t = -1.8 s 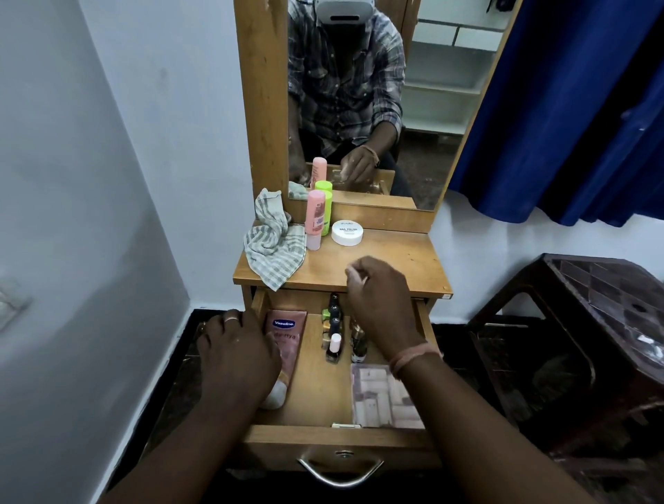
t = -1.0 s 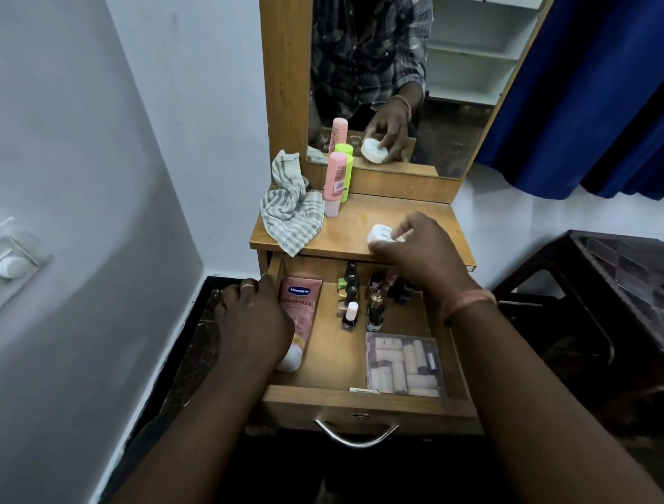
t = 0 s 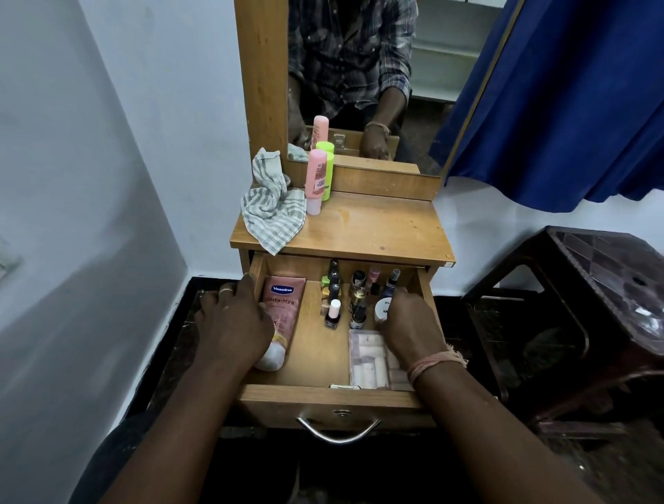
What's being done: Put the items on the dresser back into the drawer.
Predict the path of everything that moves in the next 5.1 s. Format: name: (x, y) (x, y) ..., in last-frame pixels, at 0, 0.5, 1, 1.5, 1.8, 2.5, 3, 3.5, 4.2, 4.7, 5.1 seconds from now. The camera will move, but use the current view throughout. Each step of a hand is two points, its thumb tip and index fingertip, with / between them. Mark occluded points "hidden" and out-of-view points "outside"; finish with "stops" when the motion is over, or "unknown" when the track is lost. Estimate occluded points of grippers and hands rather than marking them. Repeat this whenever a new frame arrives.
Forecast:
pink bottle with pale cap: (315, 182) (315, 182) (316, 191) (312, 290) (308, 287) stops
neon green bottle: (328, 170) (328, 170) (328, 170) (328, 170) (328, 170) (328, 170) (321, 177) (345, 185) (309, 320) (305, 322) (304, 323)
right hand: (385, 317)/(392, 305) (336, 231)/(341, 236) (324, 183)/(317, 166) (307, 284)/(307, 263) (300, 279)/(303, 261) (303, 282)/(312, 253) (323, 188)/(313, 148) (336, 184)/(343, 160) (299, 330)/(302, 306) (293, 323)/(301, 306) (311, 282)/(304, 259)

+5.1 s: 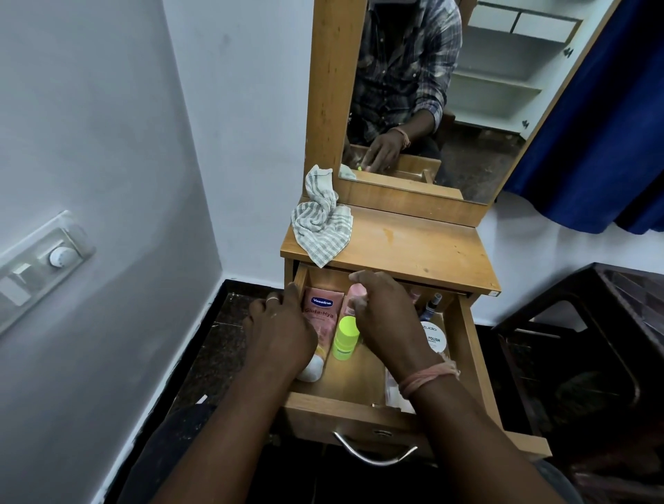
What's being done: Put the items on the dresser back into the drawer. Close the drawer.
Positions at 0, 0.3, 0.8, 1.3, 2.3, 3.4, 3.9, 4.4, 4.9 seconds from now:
pink bottle with pale cap: (354, 299) (374, 286) (373, 311) (364, 306) (360, 351) (344, 363) stops
neon green bottle: (345, 338) (345, 338) (345, 338) (350, 312) (356, 308) stops
left hand: (301, 314)/(292, 283) (303, 312)/(291, 282) (305, 315)/(297, 292) (305, 312)/(294, 285) (306, 314)/(296, 293) (307, 315)/(295, 292) (305, 311)/(296, 293) (366, 433)/(381, 436) (370, 471)/(378, 463)
right hand: (356, 297)/(350, 274) (398, 268)/(398, 254) (350, 308)/(349, 291) (348, 306)/(350, 282) (350, 316)/(357, 290) (343, 359)/(356, 353) (372, 360)/(374, 369) (394, 427)/(397, 440) (380, 461)/(376, 462)

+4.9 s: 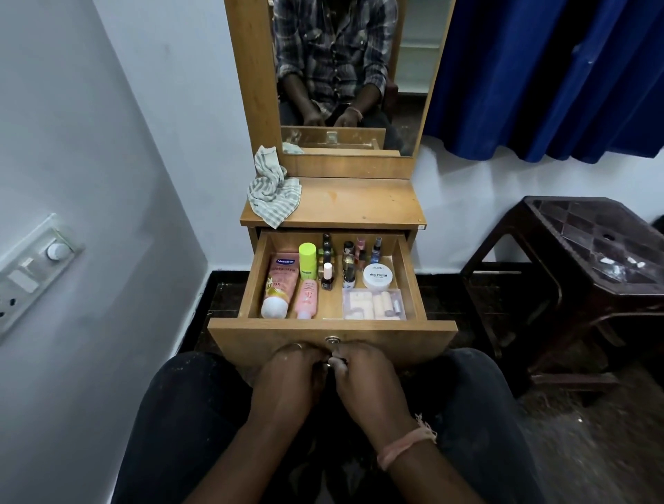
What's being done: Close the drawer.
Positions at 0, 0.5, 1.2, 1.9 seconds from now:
wooden drawer with metal handle: (333, 309) (334, 280) (334, 254) (334, 250)
left hand: (323, 364)/(332, 361) (326, 322)/(332, 311) (322, 270)/(328, 263) (322, 262)/(333, 254)
right hand: (332, 358)/(331, 362) (338, 308)/(332, 315) (343, 268)/(337, 271) (338, 261)/(334, 265)

